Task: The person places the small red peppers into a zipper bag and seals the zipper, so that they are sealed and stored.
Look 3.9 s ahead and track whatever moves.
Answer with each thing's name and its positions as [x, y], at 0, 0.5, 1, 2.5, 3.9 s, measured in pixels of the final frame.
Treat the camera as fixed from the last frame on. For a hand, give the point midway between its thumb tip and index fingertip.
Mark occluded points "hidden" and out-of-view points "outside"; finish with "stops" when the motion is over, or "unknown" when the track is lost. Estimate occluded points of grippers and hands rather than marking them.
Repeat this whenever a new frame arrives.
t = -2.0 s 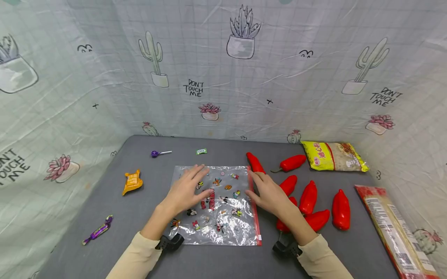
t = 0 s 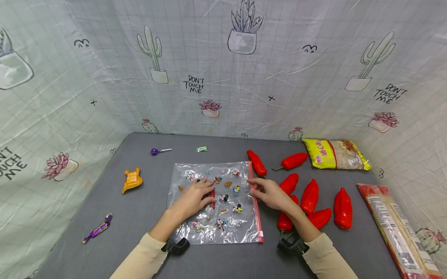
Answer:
clear zipper bag with cartoon prints: [216, 203] [215, 201] [214, 200] [210, 193] [209, 195]
small red pepper: [257, 164] [257, 164] [257, 164] [256, 163] [267, 165]
left hand: [214, 194] [215, 196] [213, 193] [201, 180] [203, 182]
right hand: [246, 189] [244, 193] [246, 183] [257, 175] [276, 172]

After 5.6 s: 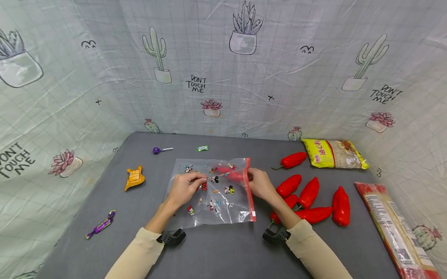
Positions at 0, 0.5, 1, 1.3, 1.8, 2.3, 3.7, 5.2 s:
small red pepper: [293, 160] [293, 160] [293, 160] [294, 158] [294, 158] [287, 157] [268, 172] [223, 178]
right hand: [242, 179] [245, 174] [266, 162] [277, 160] [282, 162] [288, 165] [281, 173] [243, 179]

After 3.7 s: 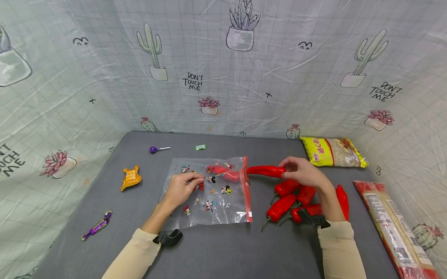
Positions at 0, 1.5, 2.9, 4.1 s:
small red pepper: [266, 171] [221, 178] [216, 179] [216, 179]
small red pepper: [307, 194] [307, 194] [308, 191] [311, 174]
right hand: [280, 172] [240, 178] [305, 190] [315, 182]

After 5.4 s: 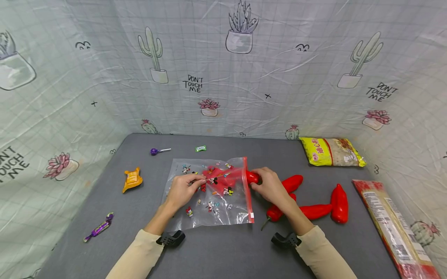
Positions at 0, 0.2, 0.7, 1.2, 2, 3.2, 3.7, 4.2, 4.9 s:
small red pepper: [244, 177] [236, 178] [214, 188] [211, 189] [211, 189] [211, 189] [211, 189] [211, 189] hidden
small red pepper: [291, 184] [291, 184] [291, 184] [291, 184] [288, 184] [278, 168] [274, 166] [264, 173] [237, 176]
right hand: [250, 178] [242, 180] [237, 180] [254, 178] [285, 188] [281, 175] [282, 174] [275, 178] [243, 180]

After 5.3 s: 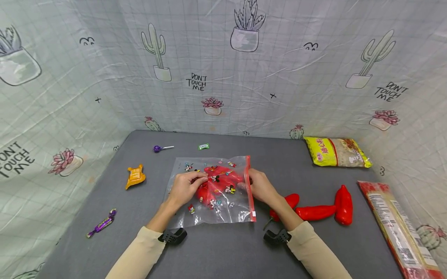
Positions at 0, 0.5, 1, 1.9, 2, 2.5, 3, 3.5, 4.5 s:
small red pepper: [344, 205] [344, 205] [344, 205] [346, 204] [347, 201] [327, 184] [284, 176] [253, 176] [224, 180]
right hand: [238, 182] [252, 177] [298, 182] [350, 211] [352, 210] [330, 190] [290, 181] [259, 179] [236, 182]

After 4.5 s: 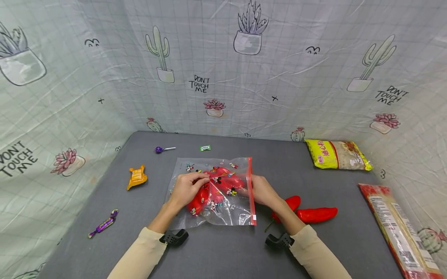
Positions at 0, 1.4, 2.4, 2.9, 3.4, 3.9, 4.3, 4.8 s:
small red pepper: hidden [311, 213] [309, 196] [305, 188] [267, 182] [241, 181] [227, 182] hidden
right hand: [238, 183] [299, 206] [313, 212] [312, 197] [273, 188] [248, 182] [238, 183] [239, 183]

